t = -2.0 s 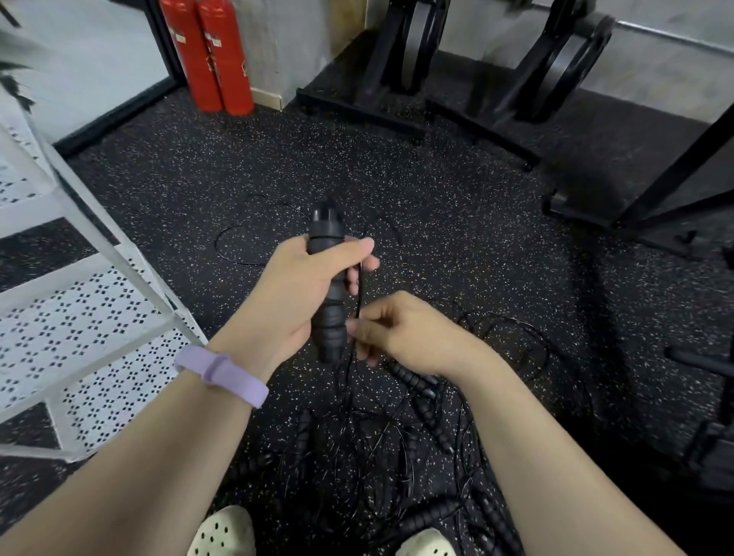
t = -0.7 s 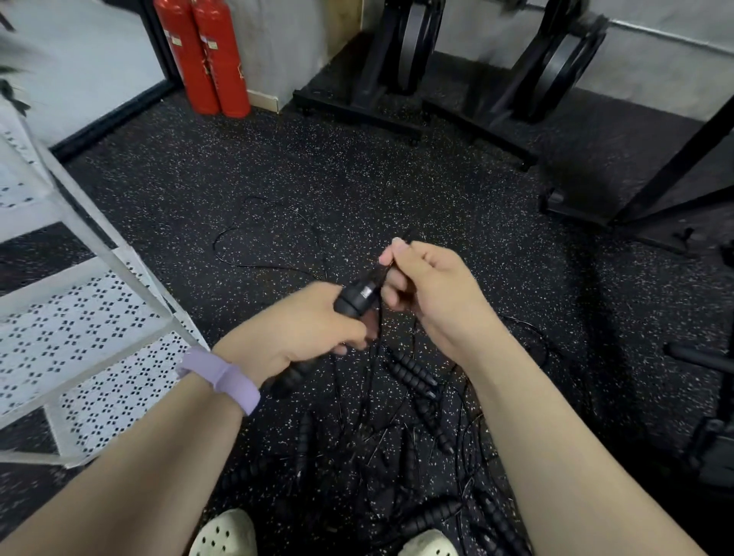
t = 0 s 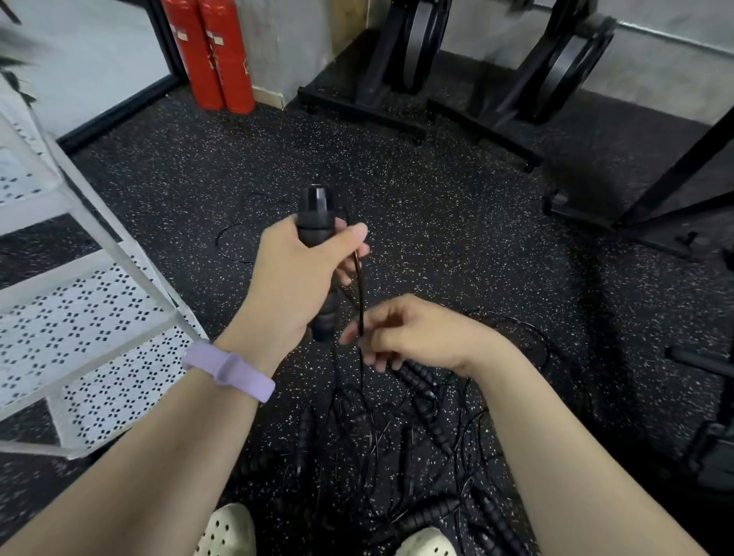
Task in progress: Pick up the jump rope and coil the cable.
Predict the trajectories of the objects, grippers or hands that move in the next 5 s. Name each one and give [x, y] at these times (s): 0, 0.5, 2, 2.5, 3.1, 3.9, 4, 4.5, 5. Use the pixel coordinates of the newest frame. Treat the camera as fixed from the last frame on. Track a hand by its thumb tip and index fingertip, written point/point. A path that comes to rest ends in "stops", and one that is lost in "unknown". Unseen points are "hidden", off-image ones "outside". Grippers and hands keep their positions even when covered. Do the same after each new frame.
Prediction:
black jump rope with foam handles: [320, 243] [366, 297] [324, 288] [341, 262] [336, 271] [321, 249] [345, 271] [322, 238] [321, 252]
left hand: [361, 233]/[350, 232] [397, 332]/[393, 324] [368, 249]/[365, 257] [373, 272]/[363, 268] [380, 287]/[371, 288] [366, 253]/[355, 247] [383, 294]/[372, 285] [361, 240]/[345, 234] [362, 259]/[350, 255]
right hand: [365, 339]/[349, 347] [430, 213]/[420, 231] [361, 273]/[356, 307] [393, 256]/[377, 260] [416, 221]/[396, 230] [388, 239]/[371, 265] [408, 228]/[391, 247] [358, 330]/[344, 320] [369, 267]/[369, 295]

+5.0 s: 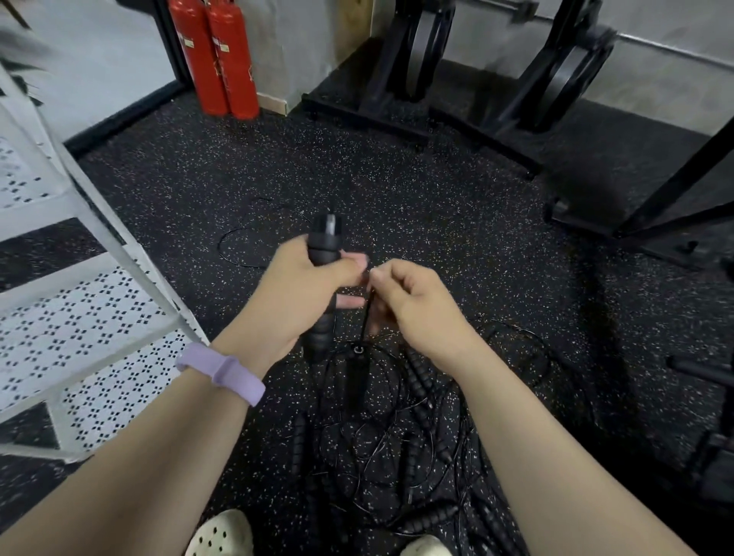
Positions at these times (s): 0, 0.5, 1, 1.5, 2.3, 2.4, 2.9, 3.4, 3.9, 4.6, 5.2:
black jump rope with foam handles: [325, 258] [342, 316] [350, 290] [373, 290] [366, 285] [368, 283] [371, 282] [375, 296] [434, 313] [458, 316] [480, 292]
left hand: [365, 265]/[353, 261] [377, 264]/[371, 273] [337, 237]/[337, 247] [375, 229]/[388, 236] [353, 213]/[368, 220] [353, 211]/[367, 218] [313, 205]/[362, 225] [375, 203]/[401, 237] [438, 244]/[452, 266] [311, 189]/[375, 223] [416, 301]/[428, 306]
right hand: [372, 273]/[371, 302] [411, 235]/[398, 260] [352, 309]/[356, 321] [381, 260]/[378, 284] [376, 251]/[358, 248] [378, 238]/[357, 253] [385, 233]/[379, 227] [386, 242]/[382, 271] [387, 340]/[378, 326] [450, 360]/[398, 355] [462, 313]/[408, 281]

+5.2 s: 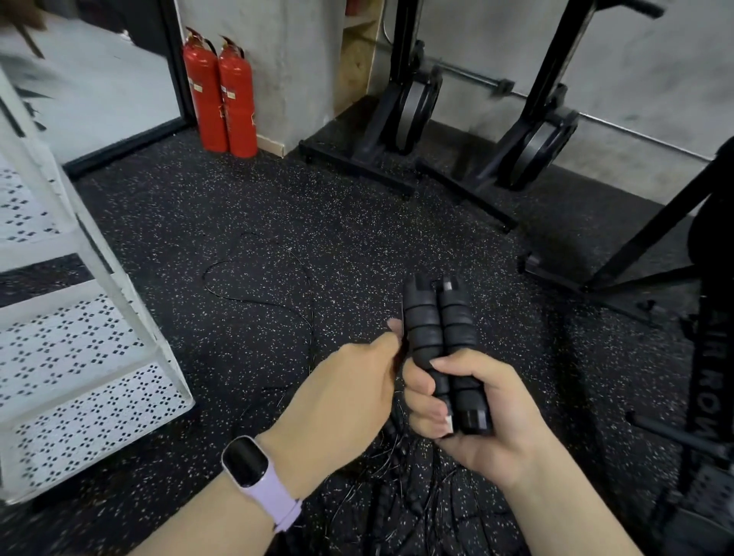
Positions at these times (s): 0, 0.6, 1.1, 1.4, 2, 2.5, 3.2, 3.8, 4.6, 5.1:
black jump rope with foam handles: [445, 347] [485, 324] [372, 443] [421, 371] [413, 353] [412, 350] [405, 392] [419, 362] [498, 308] [510, 310]
left hand: [389, 351]/[400, 357] [339, 305]/[318, 359] [383, 334]/[347, 361] [360, 348]/[363, 364] [365, 325]/[370, 361] [362, 312]/[367, 362] [385, 318]/[346, 360] [362, 357]/[367, 366] [376, 324]/[361, 358] [396, 329]/[376, 351]
right hand: [427, 368]/[382, 333] [454, 345]/[454, 341] [395, 478]/[414, 480] [417, 421]/[409, 422] [395, 392]/[393, 390] [385, 385]/[385, 362] [413, 418]/[390, 384] [413, 415]/[401, 374] [461, 332]/[472, 298] [485, 332]/[506, 298]

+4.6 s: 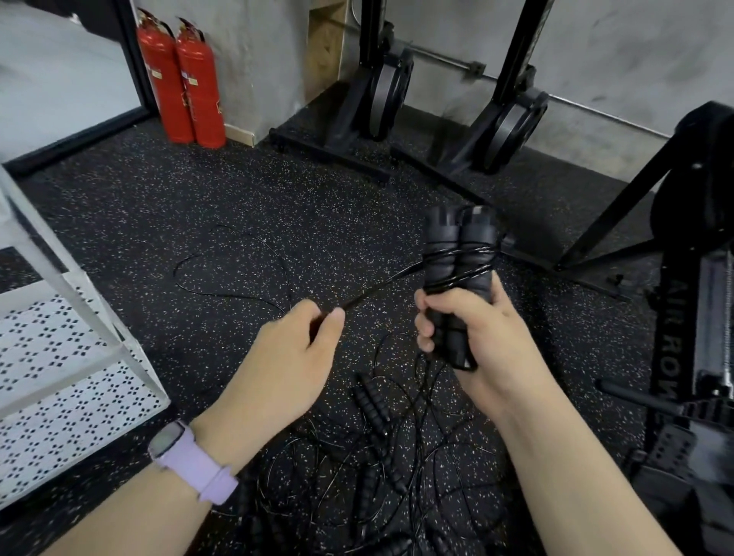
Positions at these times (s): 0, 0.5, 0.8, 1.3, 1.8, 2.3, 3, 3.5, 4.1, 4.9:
black jump rope with foam handles: [458, 281] [471, 283] [436, 295] [353, 374] [349, 417] [348, 370] [407, 300] [469, 296] [348, 408] [371, 331]
left hand: [339, 304]/[326, 340] [358, 308]/[339, 332] [365, 301]/[343, 325] [355, 315]/[328, 346] [365, 337]/[308, 366] [364, 308]/[345, 346] [357, 300]/[354, 329] [351, 298]/[311, 338] [342, 305]/[309, 343] [357, 316]/[364, 347]
right hand: [421, 306]/[432, 272] [449, 307]/[468, 272] [425, 325]/[438, 285] [374, 406]/[349, 350] [373, 454]/[325, 398] [360, 430]/[347, 277] [384, 338]/[381, 298] [448, 323]/[455, 284] [375, 456]/[317, 384] [367, 381]/[343, 321]

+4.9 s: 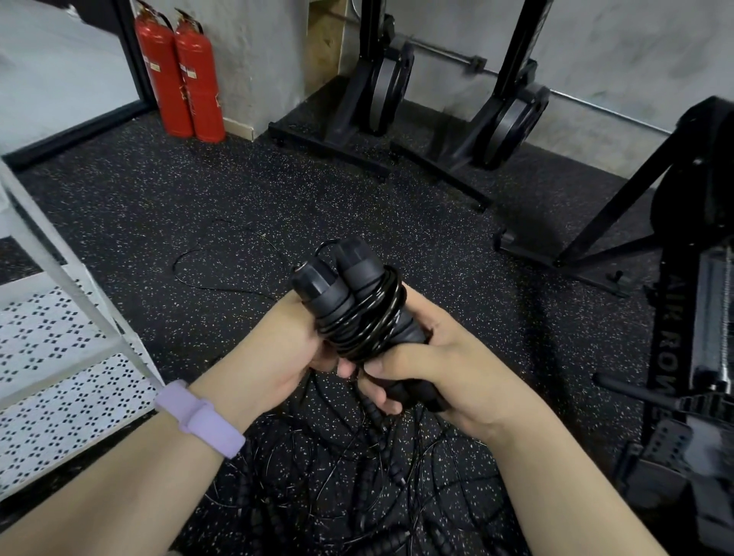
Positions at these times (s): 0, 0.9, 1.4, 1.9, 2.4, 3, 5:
black jump rope with foam handles: [369, 321] [427, 284] [363, 371] [369, 331] [384, 303] [383, 299] [373, 356]
left hand: [355, 306]/[362, 337] [332, 281]/[314, 340] [375, 303]/[330, 337] [345, 341]/[346, 351] [341, 300]/[348, 336] [362, 290]/[365, 330] [333, 362]/[342, 344]
right hand: [365, 370]/[341, 310] [407, 314]/[406, 287] [369, 408]/[349, 354] [371, 388]/[351, 302] [367, 342]/[356, 323] [384, 336]/[387, 279] [417, 423]/[361, 369]

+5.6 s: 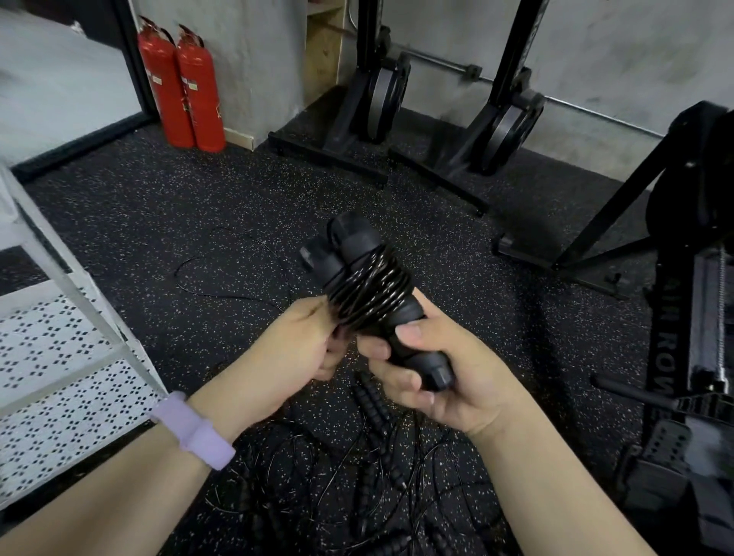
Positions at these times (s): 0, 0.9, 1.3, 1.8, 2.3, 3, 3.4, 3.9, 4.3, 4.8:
black jump rope with foam handles: [375, 298] [371, 278] [381, 277] [372, 294] [384, 292] [398, 294] [393, 292] [398, 283] [386, 277] [386, 276]
left hand: [339, 308]/[335, 331] [401, 358]/[375, 352] [396, 343]/[374, 337] [392, 352]/[354, 353] [378, 339]/[344, 353] [353, 336]/[348, 357] [350, 337]/[343, 374] [312, 310]/[323, 328] [330, 310]/[341, 323] [335, 310]/[349, 315]
right hand: [389, 340]/[357, 290] [363, 288]/[359, 282] [365, 281]/[359, 286] [357, 296]/[340, 325] [358, 285]/[356, 313] [359, 293]/[401, 293] [349, 298]/[403, 286] [376, 264]/[381, 290] [358, 270]/[375, 283] [360, 270]/[374, 277]

